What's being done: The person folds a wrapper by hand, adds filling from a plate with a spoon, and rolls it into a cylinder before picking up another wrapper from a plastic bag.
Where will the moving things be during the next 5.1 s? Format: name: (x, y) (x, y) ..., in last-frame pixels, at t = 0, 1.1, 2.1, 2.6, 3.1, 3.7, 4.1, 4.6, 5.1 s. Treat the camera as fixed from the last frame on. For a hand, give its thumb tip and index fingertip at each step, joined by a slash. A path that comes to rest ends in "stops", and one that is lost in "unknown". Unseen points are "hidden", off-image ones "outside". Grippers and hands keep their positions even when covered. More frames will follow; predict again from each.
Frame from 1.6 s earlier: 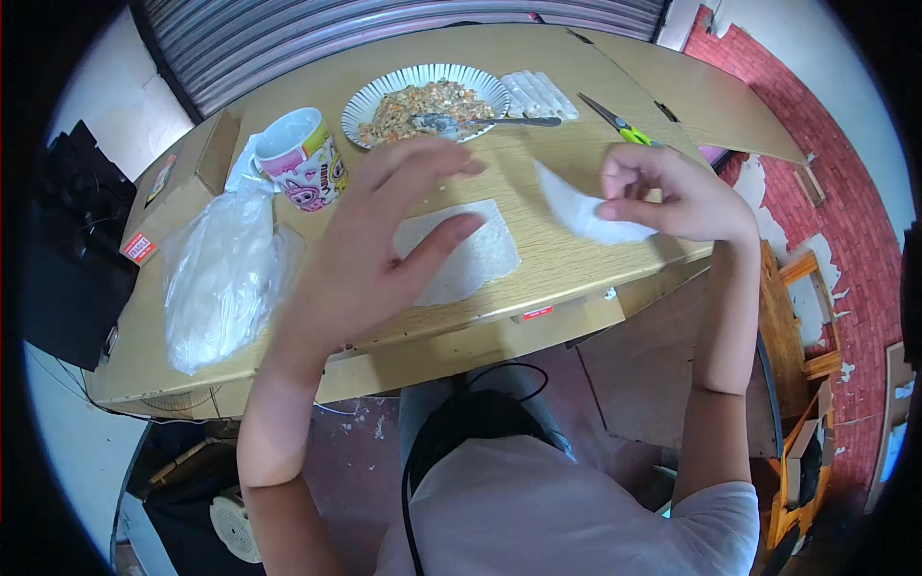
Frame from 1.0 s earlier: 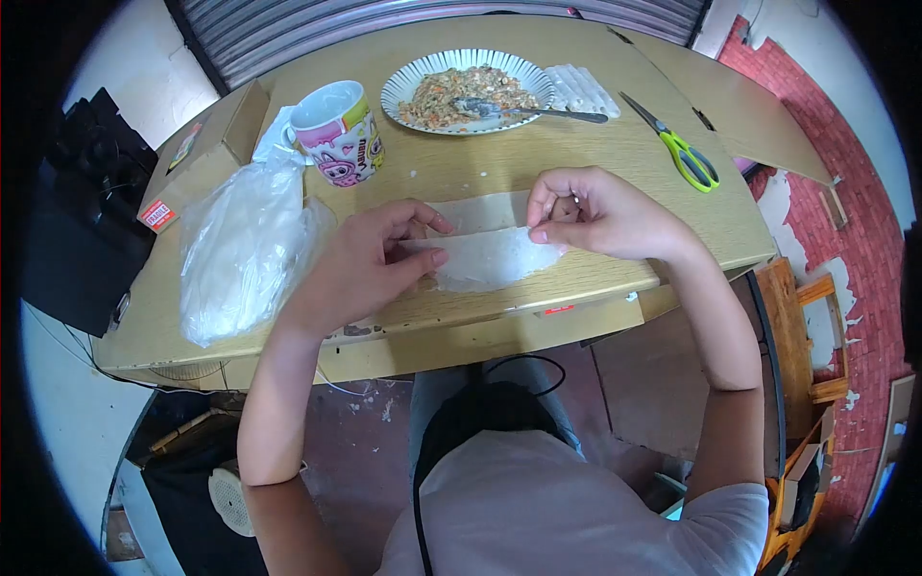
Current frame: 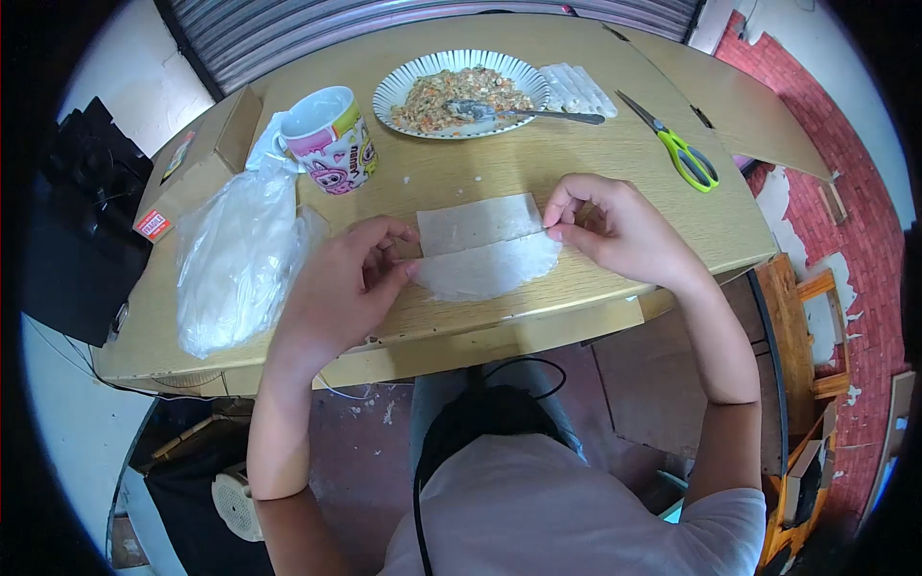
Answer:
metal spoon: (520, 112) (520, 112) (520, 111) (552, 57) (535, 102) (519, 97) (542, 90) (511, 111) (509, 116)
left hand: (412, 272)/(409, 240) (475, 338)/(495, 297) (479, 351)/(482, 271) (468, 340)/(469, 271) (469, 335)/(467, 266) (405, 225)/(404, 198) (396, 177)/(403, 161) (447, 132)/(433, 125) (449, 126)/(438, 118)
right hand: (552, 237)/(553, 227) (547, 286)/(535, 272) (560, 93)/(576, 88) (605, 49)/(589, 43) (575, 96)/(571, 94) (565, 99)/(552, 89) (588, 83)/(582, 82) (545, 104)/(543, 104) (530, 107)/(524, 114)

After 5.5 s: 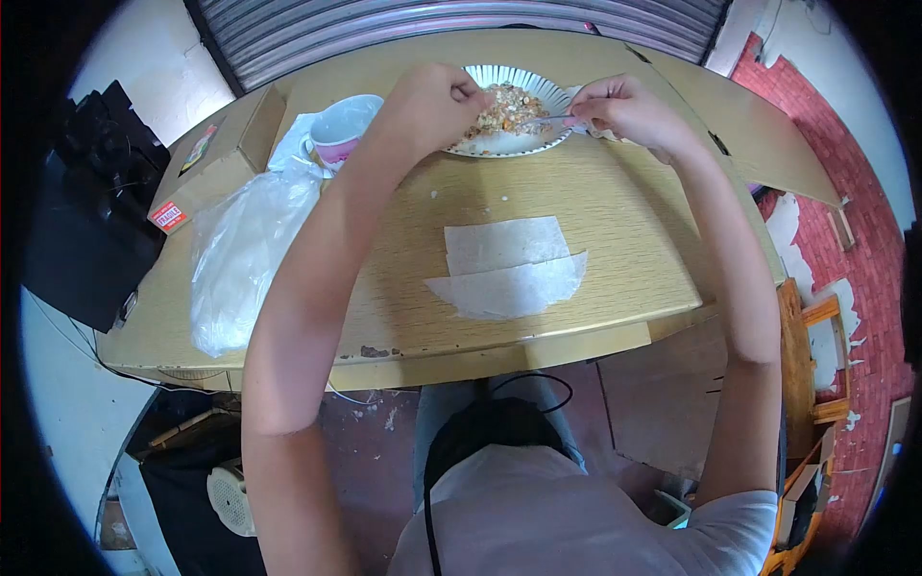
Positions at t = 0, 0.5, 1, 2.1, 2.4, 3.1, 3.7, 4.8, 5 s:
curved white wrapper piece: (509, 291) (509, 291) (524, 297) (528, 296) (528, 296) (520, 304) (525, 304) stops
metal spoon: (547, 120) (567, 189) (575, 258) (550, 110) (534, 126) stops
portion of minced filling: (497, 120) (518, 194) (515, 271) (511, 273) (512, 273) (516, 281) stops
left hand: (487, 103)/(472, 105) (456, 155)/(461, 134) (499, 302)/(513, 252) (499, 301)/(503, 244) (491, 299)/(498, 237) (494, 304)/(508, 254) (497, 301)/(509, 251) (507, 309)/(523, 265) (508, 313)/(528, 265)
right hand: (570, 111)/(565, 121) (615, 176)/(603, 182) (625, 259)/(619, 253) (589, 123)/(585, 123) (568, 119)/(575, 95) (542, 297)/(534, 269) (548, 293)/(536, 263) (550, 280)/(543, 260) (546, 276)/(547, 258)

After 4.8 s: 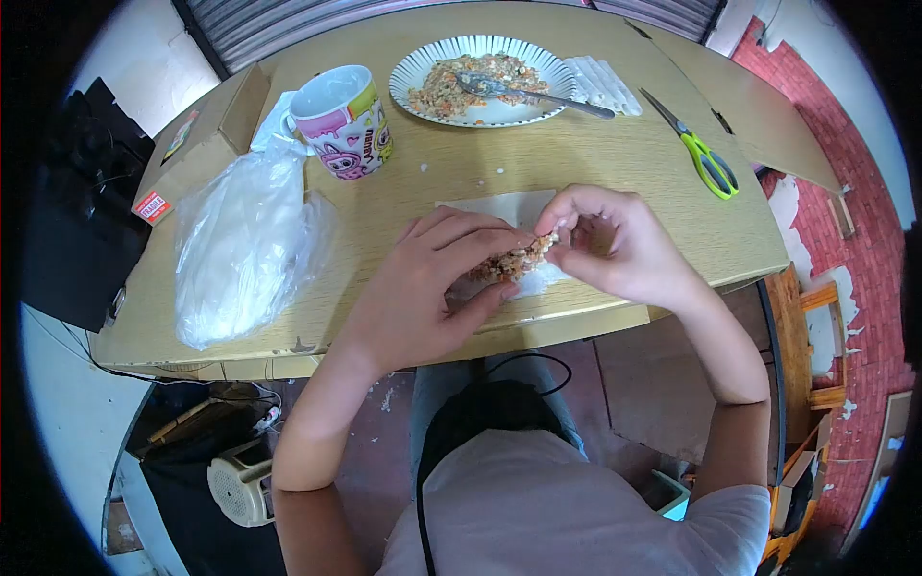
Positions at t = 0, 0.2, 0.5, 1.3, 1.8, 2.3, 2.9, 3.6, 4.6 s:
curved white wrapper piece: (529, 281) (530, 280) (532, 280) (531, 277) (528, 281) (516, 287) stops
left hand: (504, 290)/(522, 242) (506, 295)/(527, 242) (508, 300)/(533, 249) (510, 300)/(531, 245) (499, 288)/(510, 230) (480, 283)/(491, 252) outside (479, 283)/(484, 242) (471, 286)/(472, 255)
right hand: (551, 259)/(543, 237) (546, 254)/(547, 235) (550, 249)/(537, 231) (555, 159)/(545, 143) (515, 83)/(507, 80) (537, 275)/(528, 261) (544, 249)/(540, 223) (540, 280)/(534, 250) (546, 278)/(535, 254)

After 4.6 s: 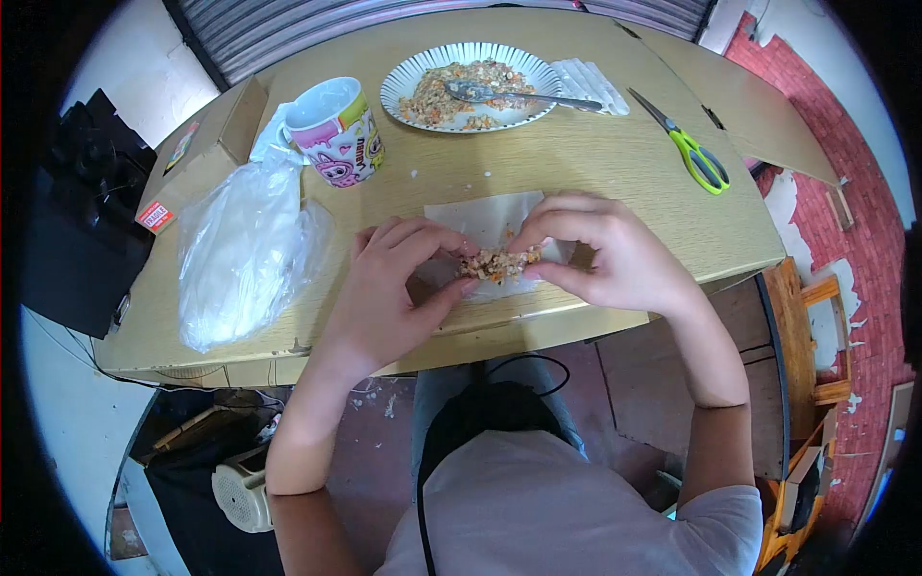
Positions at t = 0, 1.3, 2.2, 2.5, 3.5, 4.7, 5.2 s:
left hand: (460, 286)/(460, 256) (464, 287)/(461, 259) (460, 286)/(460, 255) (465, 290)/(461, 252) (464, 291)/(457, 263) (484, 289)/(480, 250) (457, 270)/(460, 243)
right hand: (533, 276)/(520, 253) (519, 280)/(509, 252) (525, 280)/(513, 249) (526, 283)/(515, 244) (533, 267)/(521, 258) (530, 276)/(526, 245) (516, 286)/(506, 250)

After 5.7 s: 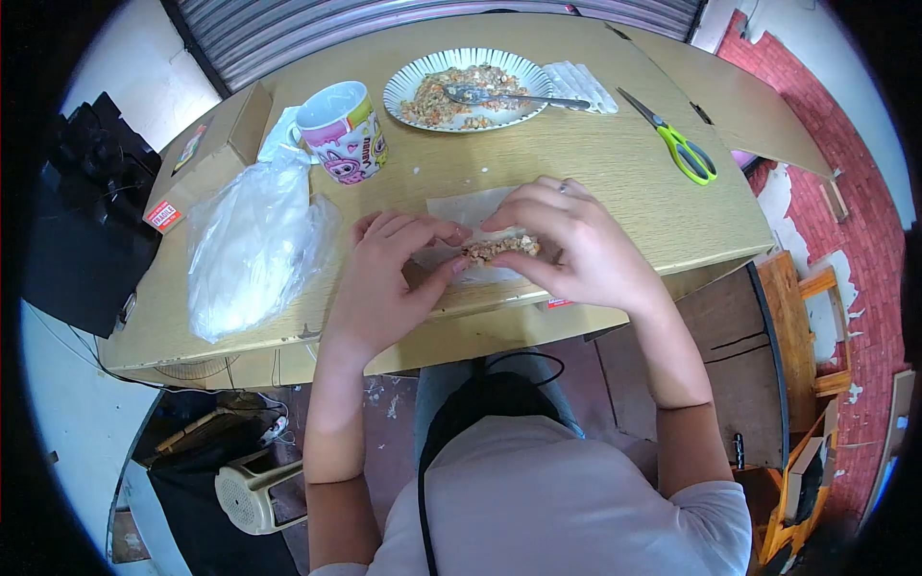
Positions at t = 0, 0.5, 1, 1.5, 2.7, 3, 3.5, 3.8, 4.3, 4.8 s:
curved white wrapper piece: (486, 271) (501, 268) (506, 268) (504, 269) (503, 269) (499, 270) (496, 271) (477, 270) (451, 267) (485, 270)
left hand: (456, 266)/(455, 241) (461, 261)/(461, 240) (472, 261)/(472, 238) (466, 267)/(468, 241) (474, 275)/(479, 237) (475, 272)/(478, 235) (486, 270)/(485, 236) (411, 264)/(407, 232) (413, 261)/(403, 248) (435, 257)/(427, 226)
right hand: (507, 262)/(496, 237) (544, 226)/(537, 214) (519, 218)/(512, 212) (523, 224)/(518, 224) (538, 257)/(523, 234) (533, 256)/(520, 235) (520, 258)/(509, 238) (508, 249)/(497, 229) (469, 267)/(463, 255) (504, 251)/(488, 230)

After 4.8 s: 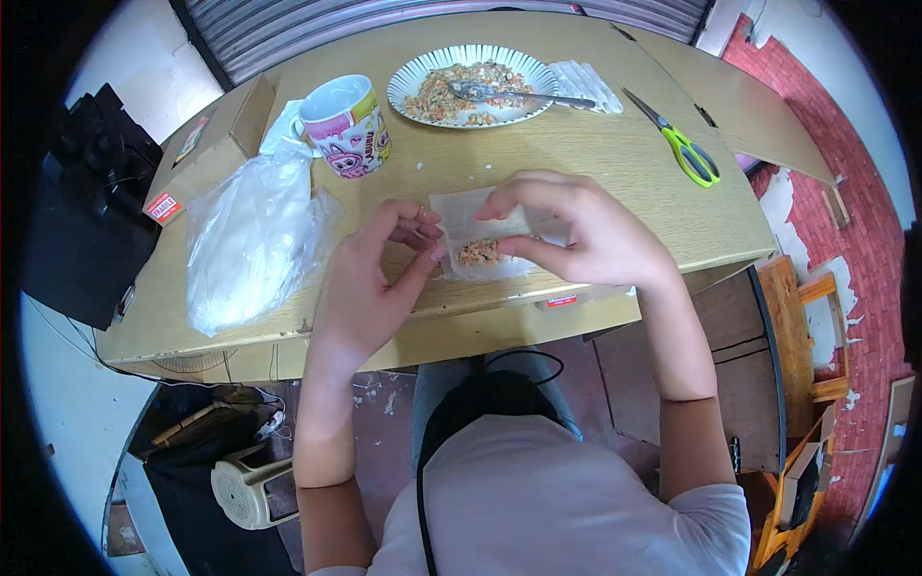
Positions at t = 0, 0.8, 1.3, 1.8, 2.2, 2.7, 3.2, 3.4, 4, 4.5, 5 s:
curved white wrapper piece: (487, 268) (512, 264) (516, 262) (503, 266) (501, 267) (500, 266) (493, 260) (496, 251) (501, 240) (500, 233) (495, 228)
rectangular white wrapper: (464, 212) (464, 212) (464, 212) (464, 212) (464, 212) (464, 212) (464, 212) (464, 212) (495, 207) stops
portion of minced filling: (486, 252) (510, 249) (511, 248) (499, 249) (500, 253) (499, 253) (494, 248) (497, 241) (514, 234) (529, 228) hidden
left hand: (437, 253)/(429, 222) (469, 259)/(470, 248) (473, 274)/(484, 257) (478, 280)/(486, 255) (460, 283)/(466, 273) (462, 278)/(470, 265) (476, 276)/(481, 244) (474, 267)/(479, 243) (479, 252)/(480, 236) (481, 229)/(478, 224) (477, 216)/(475, 209)
right hand: (507, 249)/(491, 227) (568, 231)/(566, 213) (554, 228)/(561, 215) (522, 260)/(523, 242) (539, 278)/(532, 259) (539, 283)/(531, 267) (528, 260)/(525, 248) (525, 250)/(522, 240) (525, 239)/(522, 232) (521, 236)/(512, 222) (512, 221)/(505, 218)

